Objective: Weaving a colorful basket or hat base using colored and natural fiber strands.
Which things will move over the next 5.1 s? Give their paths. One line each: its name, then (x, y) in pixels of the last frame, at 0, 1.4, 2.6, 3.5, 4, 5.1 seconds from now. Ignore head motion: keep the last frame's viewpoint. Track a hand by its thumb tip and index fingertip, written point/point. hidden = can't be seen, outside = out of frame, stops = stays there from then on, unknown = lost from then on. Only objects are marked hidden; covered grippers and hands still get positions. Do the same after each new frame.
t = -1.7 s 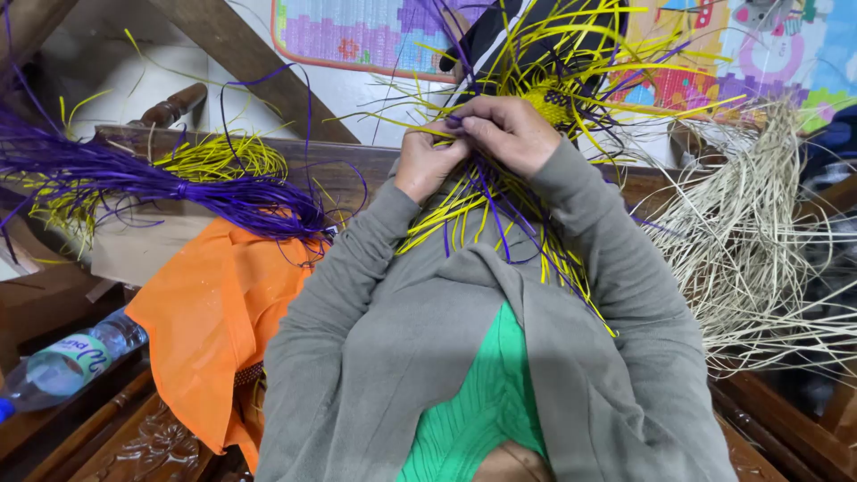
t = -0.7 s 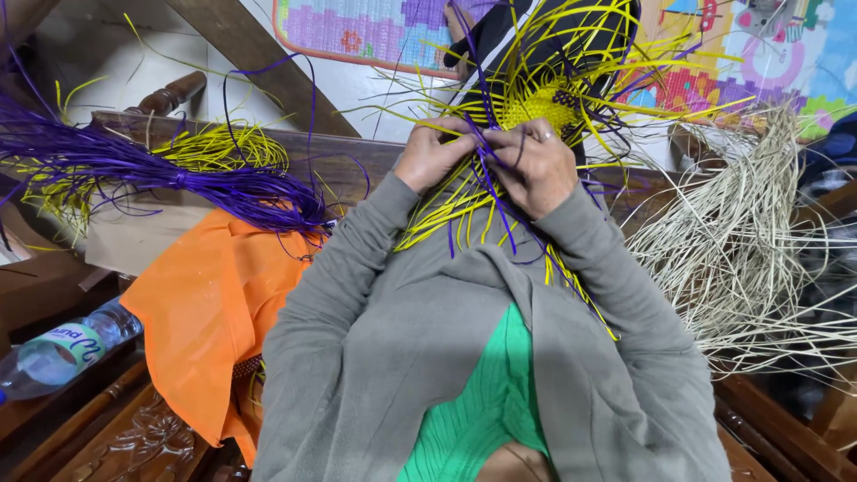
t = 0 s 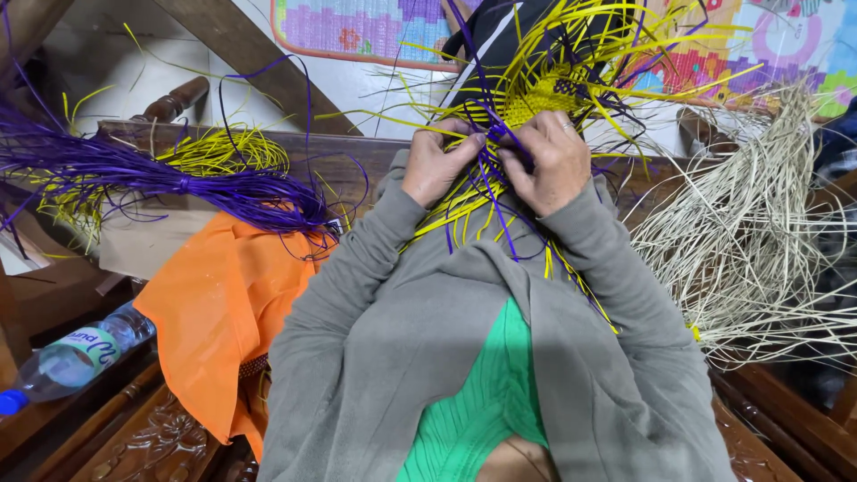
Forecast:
left hand: (479, 139)/(480, 140) (480, 146)/(474, 143) (478, 142)/(471, 138) (469, 131)/(469, 137) (467, 141)/(463, 142) (380, 138)/(372, 117)
right hand: (505, 155)/(517, 142) (498, 135)/(487, 132) (488, 128)/(481, 113) (481, 130)/(479, 131) (414, 228)/(424, 214) (494, 145)/(501, 130)

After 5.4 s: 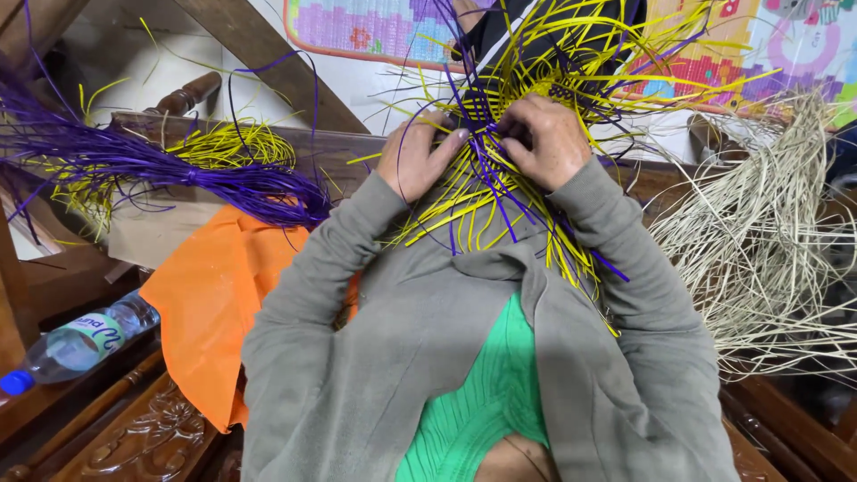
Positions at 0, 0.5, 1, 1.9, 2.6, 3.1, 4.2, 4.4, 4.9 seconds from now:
yellow and purple woven piece: (520, 120) (520, 119) (523, 122) (523, 116) (521, 111) (520, 112) (524, 110) (521, 115) (525, 89)
left hand: (462, 137)/(448, 127) (471, 131)/(476, 130) (479, 135)/(476, 134) (472, 130)/(469, 126) (476, 126)/(475, 122) (478, 128)/(473, 119) (479, 123)/(474, 130) (484, 123)/(474, 133) (482, 100)/(481, 113)
right hand: (506, 144)/(508, 130) (491, 144)/(507, 125) (497, 118)/(497, 111) (482, 122)/(482, 107) (485, 120)/(476, 107) (486, 120)/(494, 108) (496, 136)/(511, 125) (480, 179)/(482, 170) (627, 191)/(657, 175)

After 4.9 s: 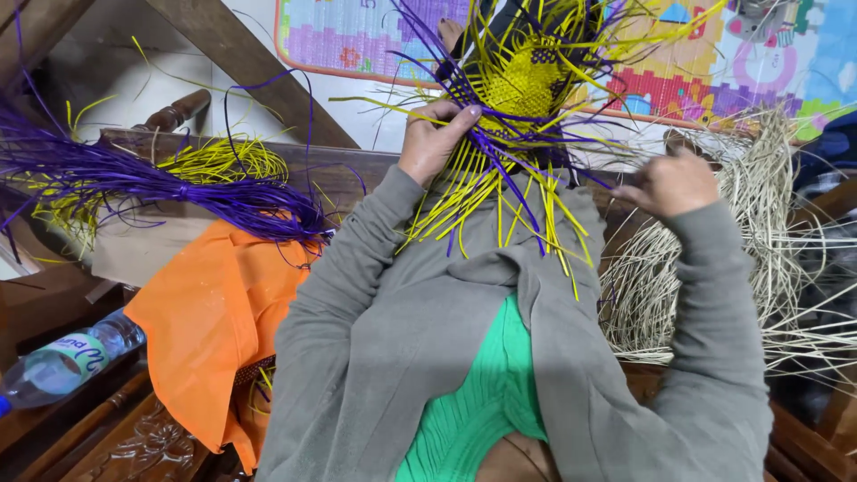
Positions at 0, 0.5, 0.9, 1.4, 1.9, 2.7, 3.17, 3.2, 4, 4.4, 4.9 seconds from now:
yellow and purple woven piece: (514, 100) (524, 108) (520, 111) (511, 118) (516, 120) (519, 116) (513, 103) stops
left hand: (474, 110)/(473, 123) (472, 107)/(488, 122) (460, 111)/(471, 133) (407, 114)/(395, 99) (482, 123)/(478, 123) (494, 124)/(490, 117) (494, 127)/(487, 121) (494, 127)/(488, 121) (490, 114)/(481, 111) (485, 120)/(481, 108) (486, 112)/(474, 110)

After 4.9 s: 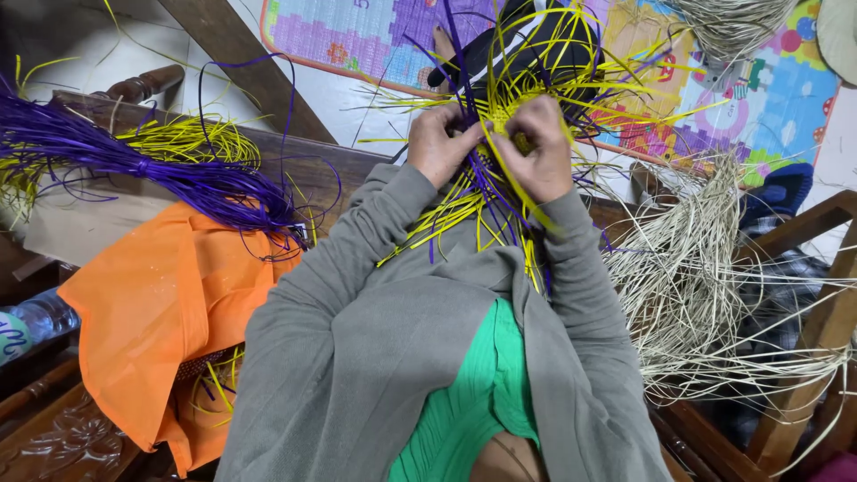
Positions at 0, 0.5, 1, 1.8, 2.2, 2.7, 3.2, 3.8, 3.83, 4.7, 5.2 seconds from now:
left hand: (486, 126)/(474, 123) (485, 123)/(473, 128) (481, 138)/(483, 109) (456, 139)/(451, 138) (458, 135)/(455, 130) (478, 130)/(475, 130) (485, 134)/(486, 133) stops
right hand: (494, 142)/(511, 139) (566, 124)/(546, 125) (428, 186)/(422, 171) (422, 199)/(412, 176) (513, 139)/(515, 128) (501, 151)/(512, 140) (505, 126)/(510, 107) (497, 124)/(504, 114) (498, 123)/(505, 113) (501, 155)/(512, 145) (612, 103)/(592, 104)

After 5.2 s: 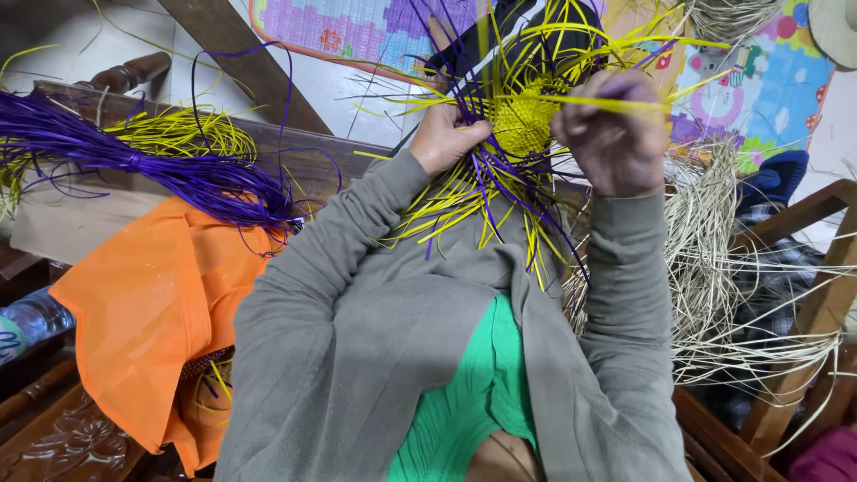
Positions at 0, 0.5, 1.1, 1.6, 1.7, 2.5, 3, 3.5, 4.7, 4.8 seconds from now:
left hand: (487, 126)/(490, 122) (485, 129)/(485, 120) (487, 128)/(490, 123) (492, 128)/(484, 122) (491, 128)/(483, 121) (493, 126)/(485, 125) (488, 117)/(486, 124) (480, 131)/(470, 128) (480, 137)/(484, 134) (479, 135)/(480, 135)
right hand: (617, 97)/(596, 97) (496, 126)/(496, 110) (503, 142)/(500, 132) (503, 118)/(510, 109) (503, 122)/(510, 112) (626, 194)/(603, 198) (496, 137)/(512, 127) (505, 138)/(517, 121) (510, 132)/(503, 122) (544, 123)/(541, 114)

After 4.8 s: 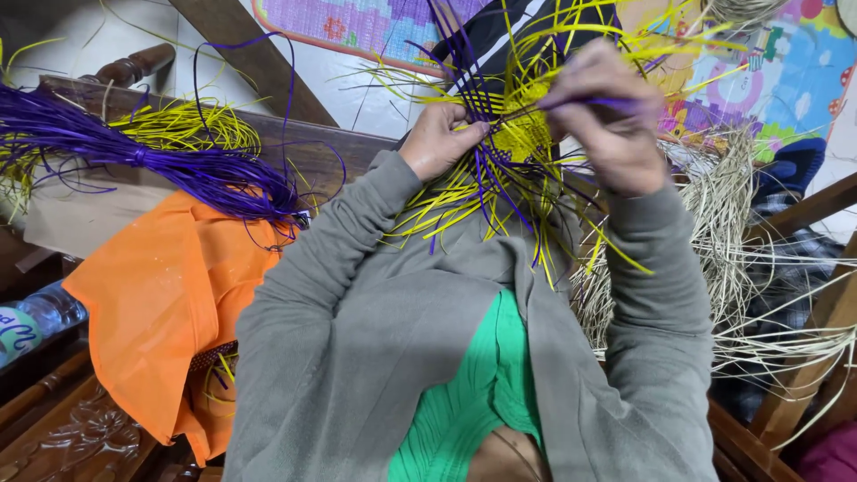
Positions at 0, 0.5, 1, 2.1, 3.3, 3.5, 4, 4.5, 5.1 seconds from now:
left hand: (486, 128)/(486, 128) (481, 127)/(483, 130) (483, 131)/(480, 128) (487, 128)/(485, 120) (486, 123)/(475, 124) (487, 110)/(480, 120) (477, 132)/(469, 130) stops
right hand: (551, 117)/(549, 108) (500, 137)/(499, 125) (493, 126)/(493, 109) (499, 122)/(503, 105) (496, 114)/(505, 103) (499, 145)/(508, 130) (496, 133)/(510, 117) (510, 128)/(517, 105) (496, 132)/(489, 123)

